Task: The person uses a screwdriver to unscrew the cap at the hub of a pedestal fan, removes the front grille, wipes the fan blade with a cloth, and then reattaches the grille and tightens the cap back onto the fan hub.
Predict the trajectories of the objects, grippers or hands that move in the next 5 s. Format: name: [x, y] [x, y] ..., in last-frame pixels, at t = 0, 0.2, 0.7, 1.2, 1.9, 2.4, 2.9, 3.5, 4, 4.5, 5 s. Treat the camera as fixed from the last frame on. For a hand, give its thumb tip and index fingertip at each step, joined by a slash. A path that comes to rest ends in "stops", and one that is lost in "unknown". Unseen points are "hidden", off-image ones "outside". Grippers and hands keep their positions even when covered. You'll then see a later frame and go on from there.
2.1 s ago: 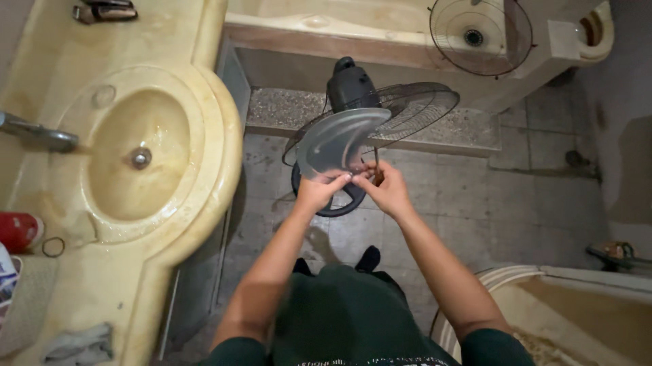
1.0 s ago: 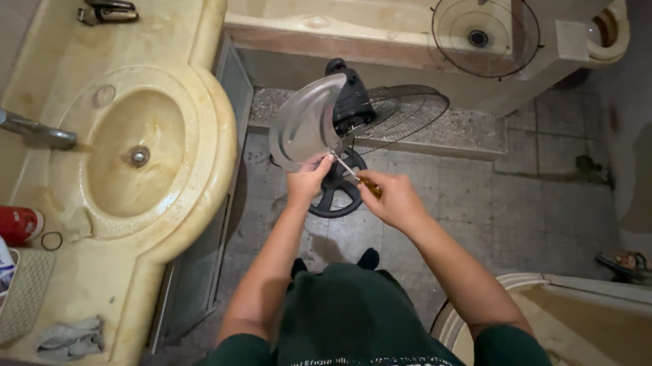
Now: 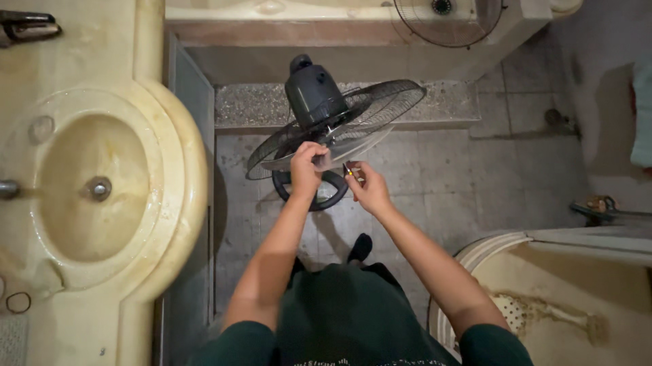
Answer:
yellow-handled screwdriver: [354, 174] [351, 173] [349, 168] [347, 161] [345, 156] [349, 155] [342, 153] stops
translucent gray fan blade: [337, 149] [337, 148] [336, 141] [332, 135] [327, 123] [326, 119] [321, 119] stops
left hand: [325, 156]/[324, 152] [326, 150]/[325, 148] [327, 145]/[325, 144] [326, 141]/[324, 136] [330, 130]/[318, 123] [328, 125]/[324, 124] [324, 126]/[316, 118] [324, 124]/[319, 124] [325, 124]/[322, 121] [324, 120]/[323, 116] [321, 120]/[320, 119]
right hand: [347, 177]/[349, 167] [346, 174]/[347, 165] [345, 170]/[346, 161] [347, 164]/[345, 154] [344, 156]/[341, 149] [341, 157]/[351, 155] [341, 151]/[337, 159] [340, 151]/[347, 153] [338, 149]/[344, 156] [341, 145]/[338, 153] [339, 148]/[343, 152]

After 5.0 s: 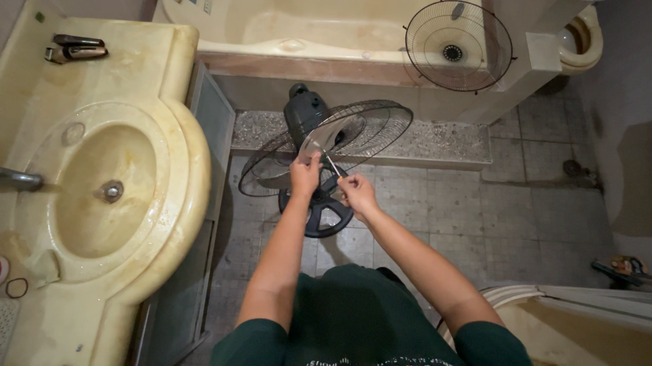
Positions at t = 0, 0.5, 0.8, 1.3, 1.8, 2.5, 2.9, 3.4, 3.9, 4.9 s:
right hand: [335, 173]/[339, 177] [326, 183]/[331, 183] [331, 180]/[333, 184] [326, 185]/[335, 184] [336, 173]/[336, 181] [334, 176]/[336, 181] [333, 175]/[337, 181] [337, 172]/[334, 183] [336, 178]/[336, 161] [334, 166]/[332, 156]

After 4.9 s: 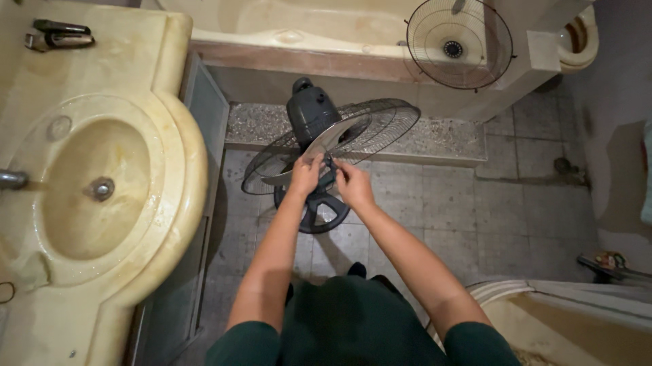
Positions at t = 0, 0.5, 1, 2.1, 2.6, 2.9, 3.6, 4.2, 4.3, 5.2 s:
yellow-handled screwdriver: [337, 167] [335, 170] [336, 165] [311, 197] [185, 270] [120, 314] [86, 325] [103, 303] [115, 295] [290, 209]
translucent gray fan blade: [326, 142] [323, 145] [327, 143] [318, 161] stops
left hand: [325, 150]/[328, 150] [322, 149]/[321, 139] [325, 147]/[323, 141] [301, 195]/[299, 190] [176, 285]/[172, 283] [104, 351]/[105, 350] [100, 363]/[91, 362] [96, 345]/[85, 342] [106, 332]/[93, 330] [283, 220]/[279, 220]
right hand: [336, 168]/[334, 156] [335, 168]/[330, 161] [339, 165]/[334, 158] [309, 198]/[304, 194] [186, 273]/[177, 271] [121, 324]/[124, 315] [93, 333]/[85, 328] [107, 318]/[109, 316] [119, 312]/[124, 309] [292, 226]/[294, 219]

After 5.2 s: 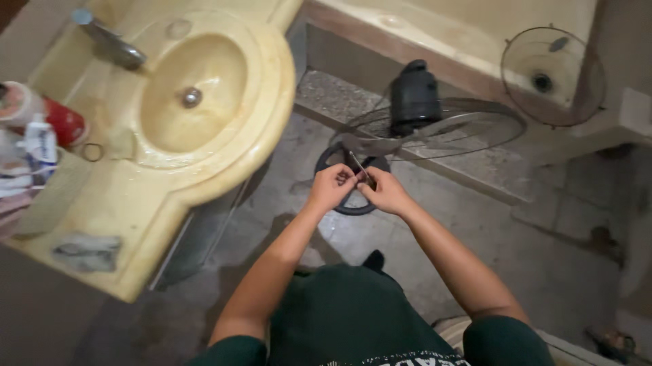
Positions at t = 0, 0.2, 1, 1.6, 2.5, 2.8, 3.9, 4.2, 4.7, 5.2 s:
yellow-handled screwdriver: [363, 171] [401, 177] [428, 181] [411, 173] [412, 165] stops
translucent gray fan blade: [402, 141] [402, 141] [402, 141] [402, 141] [405, 134] [407, 129] [414, 131] stops
left hand: [353, 179]/[350, 178] [380, 163]/[382, 163] [398, 155]/[404, 154] [405, 144]/[408, 145] [405, 138]/[407, 138] [404, 135]/[407, 135] [406, 137]/[410, 128] stops
right hand: [361, 187]/[362, 182] [402, 189]/[396, 178] [425, 189]/[424, 164] [407, 179]/[407, 162] [407, 169]/[413, 164] [406, 165]/[411, 162] [416, 160]/[409, 169] [408, 165]/[411, 169] [413, 165]/[404, 169] [415, 164]/[407, 170]

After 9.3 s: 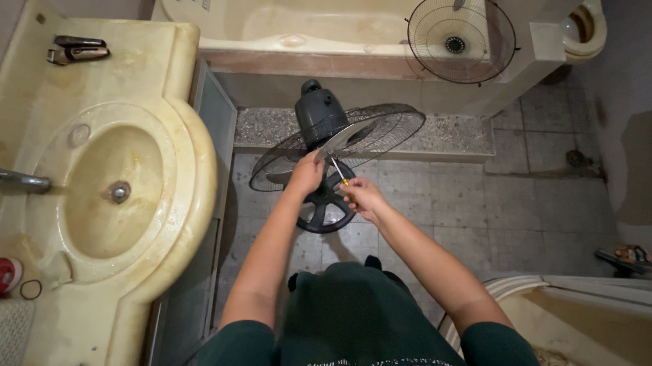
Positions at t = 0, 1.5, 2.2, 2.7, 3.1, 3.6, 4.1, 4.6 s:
yellow-handled screwdriver: [343, 179] [338, 167] [339, 170] stops
right hand: [338, 184]/[344, 184] [340, 172]/[337, 165] [339, 172]/[337, 161] [348, 180]/[346, 167] [348, 179]/[344, 167] [347, 177]/[344, 165] [344, 173]/[341, 160] [339, 169]/[336, 160]

